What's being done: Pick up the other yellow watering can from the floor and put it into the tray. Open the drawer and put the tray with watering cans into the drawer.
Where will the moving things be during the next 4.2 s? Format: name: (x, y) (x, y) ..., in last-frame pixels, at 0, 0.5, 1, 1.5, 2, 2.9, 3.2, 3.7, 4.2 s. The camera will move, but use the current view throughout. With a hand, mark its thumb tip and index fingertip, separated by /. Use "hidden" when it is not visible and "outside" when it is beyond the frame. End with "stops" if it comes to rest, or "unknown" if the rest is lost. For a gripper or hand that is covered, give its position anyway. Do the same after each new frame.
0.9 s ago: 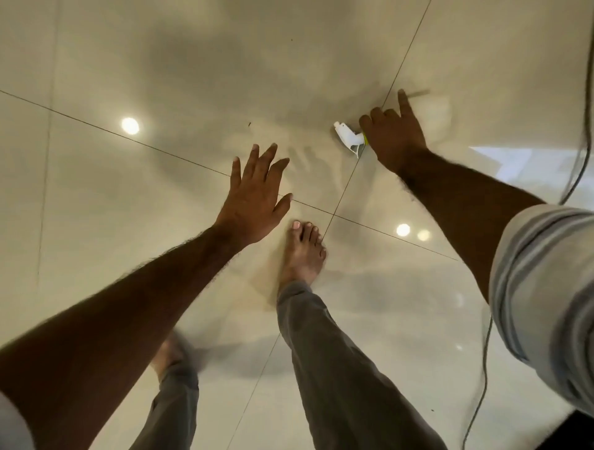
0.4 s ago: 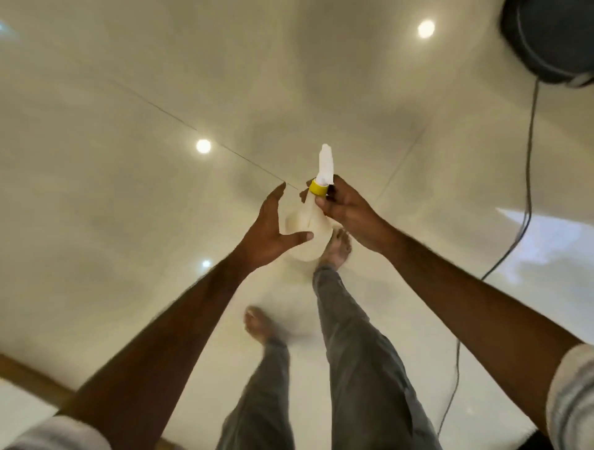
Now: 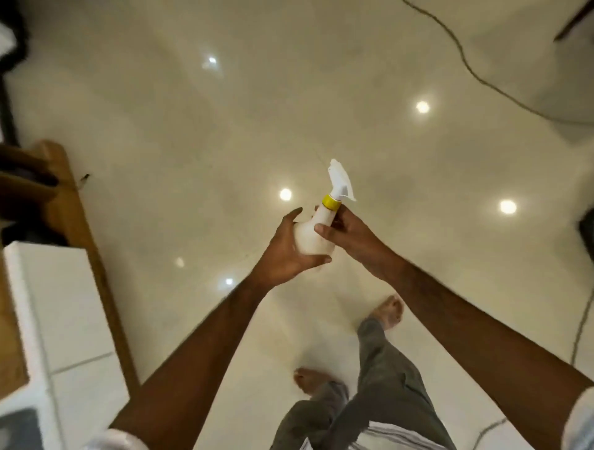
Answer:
white spray bottle with yellow collar: (317, 228) (30, 387) outside outside outside outside stops
white drawer: (93, 401) (93, 401) (93, 401) (93, 401) (93, 401) (93, 401) (93, 401) (93, 401) (108, 399)
left hand: (332, 262)/(302, 209) (32, 419)/(3, 391) outside outside outside outside outside outside/(60, 436) outside/(63, 437)
right hand: (315, 225)/(317, 210) outside outside outside outside outside (4, 431)/outside (88, 407)/(98, 409) (117, 397)/(126, 402)

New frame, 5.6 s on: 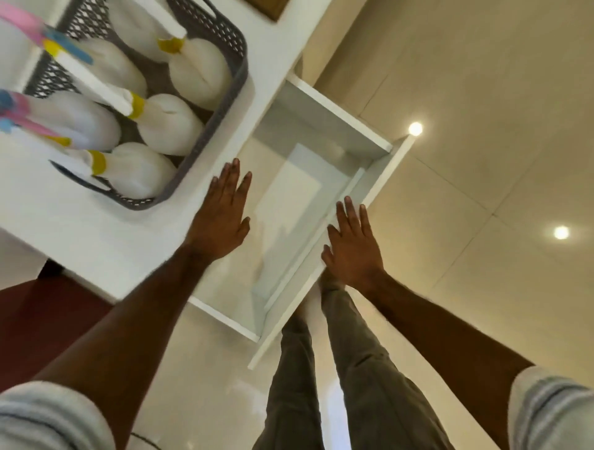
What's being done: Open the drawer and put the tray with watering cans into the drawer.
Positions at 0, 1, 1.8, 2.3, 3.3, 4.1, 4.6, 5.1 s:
white spray bottle with yellow collar: (193, 67) (193, 67) (291, 208) (315, 231) (304, 217) (274, 247) (274, 247) (190, 212)
grey perforated tray with spray bottles: (139, 104) (138, 93) (209, 219) (255, 243) (265, 222) (232, 259) (232, 259) (163, 234)
white drawer: (297, 223) (309, 233) (309, 233) (309, 233) (309, 233) (309, 233) (306, 212) (281, 196)
left hand: (248, 218)/(244, 174) (96, 170)/(87, 161) (182, 282)/(176, 270) (244, 291)/(224, 280) (264, 263)/(245, 257) (220, 251)/(210, 209) (238, 251)/(199, 201) (244, 268)/(197, 199)
right hand: (324, 247)/(334, 228) (185, 2)/outside (310, 137)/(290, 127) (329, 174)/(318, 164) (321, 175)/(315, 166) (332, 326)/(325, 270) (310, 307)/(300, 253) (257, 267)/(245, 208)

